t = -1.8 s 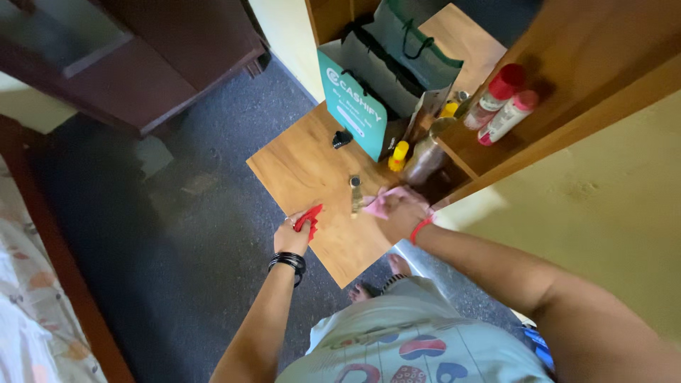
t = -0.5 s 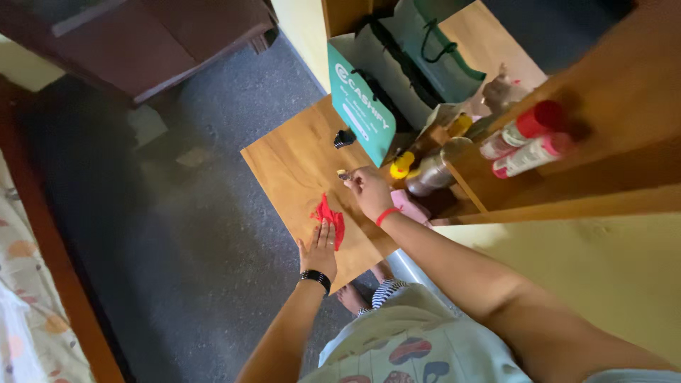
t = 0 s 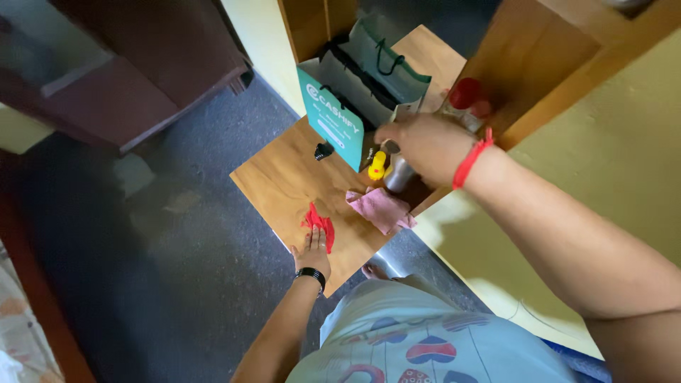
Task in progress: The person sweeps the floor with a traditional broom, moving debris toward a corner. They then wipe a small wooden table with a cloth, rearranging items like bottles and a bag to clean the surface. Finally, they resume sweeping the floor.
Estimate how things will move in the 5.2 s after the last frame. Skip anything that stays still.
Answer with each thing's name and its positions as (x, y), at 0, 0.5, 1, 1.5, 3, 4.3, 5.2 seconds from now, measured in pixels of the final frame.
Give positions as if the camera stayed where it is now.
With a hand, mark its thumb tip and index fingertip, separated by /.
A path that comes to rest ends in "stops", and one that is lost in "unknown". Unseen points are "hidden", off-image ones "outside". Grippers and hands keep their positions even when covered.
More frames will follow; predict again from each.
red cloth: (319, 224) (313, 219) (312, 220) (313, 224) (318, 218) (337, 166) (263, 169)
gold wristwatch: (389, 147) (406, 145) (423, 144) (440, 142) stops
black hair claw clip: (323, 151) (323, 151) (323, 151) (323, 151) (323, 151) (264, 235) (261, 256)
left hand: (321, 255)/(321, 229) (328, 242)/(316, 216) (332, 244)/(318, 215) (331, 256)/(302, 225) (305, 187)/(293, 166) (273, 235)/(259, 226) (269, 253)/(254, 247)
right hand: (415, 166)/(381, 139) (423, 146)/(422, 138) (434, 151)/(427, 138) (329, 220)/(322, 207) (327, 221)/(313, 215) (340, 187)/(334, 173) (281, 182)/(273, 173)

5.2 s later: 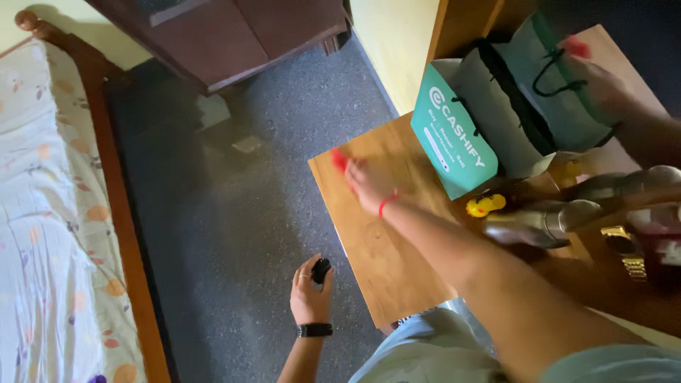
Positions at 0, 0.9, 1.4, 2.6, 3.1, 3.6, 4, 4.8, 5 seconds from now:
red cloth: (340, 162) (392, 160) (328, 199) (469, 302) (426, 266) (412, 175) (434, 248) (409, 230) (375, 281)
pink cloth: (471, 249) (471, 249) (471, 249) (468, 262) (409, 170) (386, 158) stops
black hair claw clip: (320, 270) (297, 321) (303, 311) (363, 196) stops
left hand: (329, 269)/(316, 256) (306, 319)/(293, 304) (308, 312)/(295, 291) (446, 268)/(435, 240) (387, 166)/(384, 164) (387, 211)/(381, 183) (389, 197)/(381, 172) (371, 215)/(360, 195) (368, 248)/(351, 226)
right hand: (357, 181)/(350, 167) (394, 164)/(391, 176) (347, 220)/(332, 208) (491, 324)/(469, 297) (448, 268)/(433, 261) (407, 195)/(421, 166) (450, 279)/(441, 254) (421, 260)/(416, 240) (389, 294)/(372, 281)

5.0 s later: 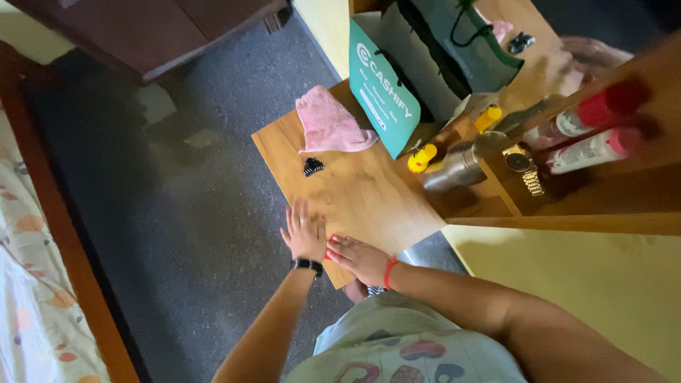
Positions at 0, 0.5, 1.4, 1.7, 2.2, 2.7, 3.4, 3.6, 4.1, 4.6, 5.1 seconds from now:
red cloth: (331, 248) (334, 234) (296, 245) (261, 129) (305, 228) (376, 232) (380, 224) (380, 224) hidden hidden hidden
left hand: (323, 218)/(304, 199) (313, 240)/(292, 225) (264, 263)/(250, 255) (253, 283)/(241, 273) (264, 290)/(255, 277) (278, 285)/(271, 268) (280, 341)/(310, 297) outside outside outside outside
right hand: (346, 258)/(329, 249) (357, 258)/(344, 239) (315, 250)/(305, 244) (275, 157)/(269, 147) (331, 248)/(310, 235) (401, 236)/(381, 229) outside outside outside outside outside

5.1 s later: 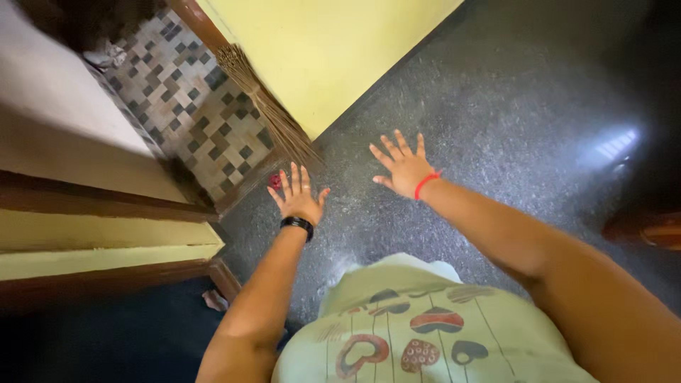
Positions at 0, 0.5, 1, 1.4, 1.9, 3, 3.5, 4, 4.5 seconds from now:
traditional straw broom: (266, 106) (266, 106) (256, 87) (247, 111) (280, 146) (419, 344) outside (385, 318) outside
left hand: (327, 189)/(300, 166) (266, 142)/(246, 125) (206, 154)/(194, 137) (236, 130)/(221, 120) (272, 143)/(271, 123) (394, 298)/(420, 286) (387, 288)/(412, 276) (401, 328)/(427, 318) (406, 302)/(429, 289)
right hand: (376, 179)/(372, 145) (290, 131)/(283, 101) (264, 78)/(254, 90) (268, 90)/(261, 103) (284, 122)/(274, 128) (386, 353)/(389, 350) outside (357, 349)/(364, 346) outside

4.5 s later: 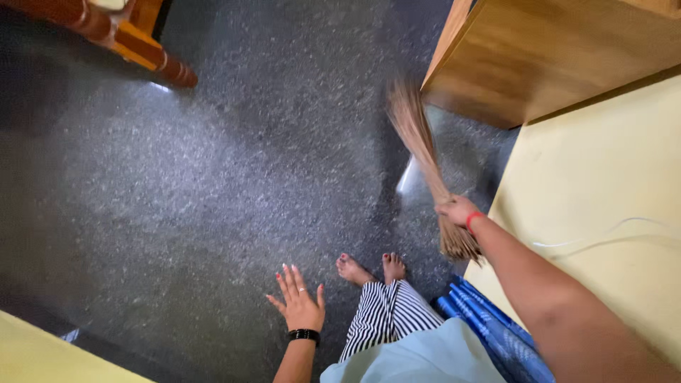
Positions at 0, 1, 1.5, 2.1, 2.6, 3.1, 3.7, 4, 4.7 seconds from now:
traditional straw broom: (428, 165) (369, 153) (410, 36) (359, 113) (381, 74) (403, 26) (343, 129) (389, 25) (285, 135)
left hand: (319, 287)/(291, 269) (306, 264)/(279, 248) (316, 242)/(289, 226) (314, 224)/(286, 209) (305, 208)/(278, 190) (318, 229)/(294, 211) (320, 234)/(295, 215) (311, 254)/(286, 237) (309, 261)/(282, 249)
right hand: (431, 213)/(439, 204) (396, 188)/(399, 182) (426, 95)/(433, 96) (412, 153)/(414, 140) (394, 109)/(399, 110) (419, 72)/(424, 72) (386, 157)/(387, 144) (414, 73)/(415, 74) (353, 146)/(349, 132)

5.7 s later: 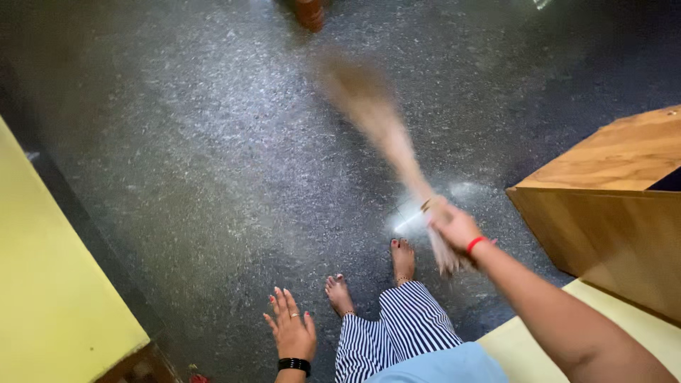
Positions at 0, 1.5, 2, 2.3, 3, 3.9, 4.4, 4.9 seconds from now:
traditional straw broom: (396, 151) (280, 253) (252, 209) (210, 211) (221, 184) (167, 167) (155, 58) (89, 95)
left hand: (306, 313)/(284, 291) (240, 372)/(211, 365) (210, 358)/(179, 357) (202, 318)/(173, 314) (181, 183)/(151, 172) (138, 196)/(112, 194) (133, 237)/(110, 242) (116, 237)/(93, 246)
right hand: (430, 220)/(442, 203) (348, 287)/(351, 265) (288, 240)/(296, 236) (269, 233)/(274, 218) (257, 202)/(259, 201) (208, 172)/(215, 163) (183, 88)/(196, 83) (137, 79)/(154, 73)

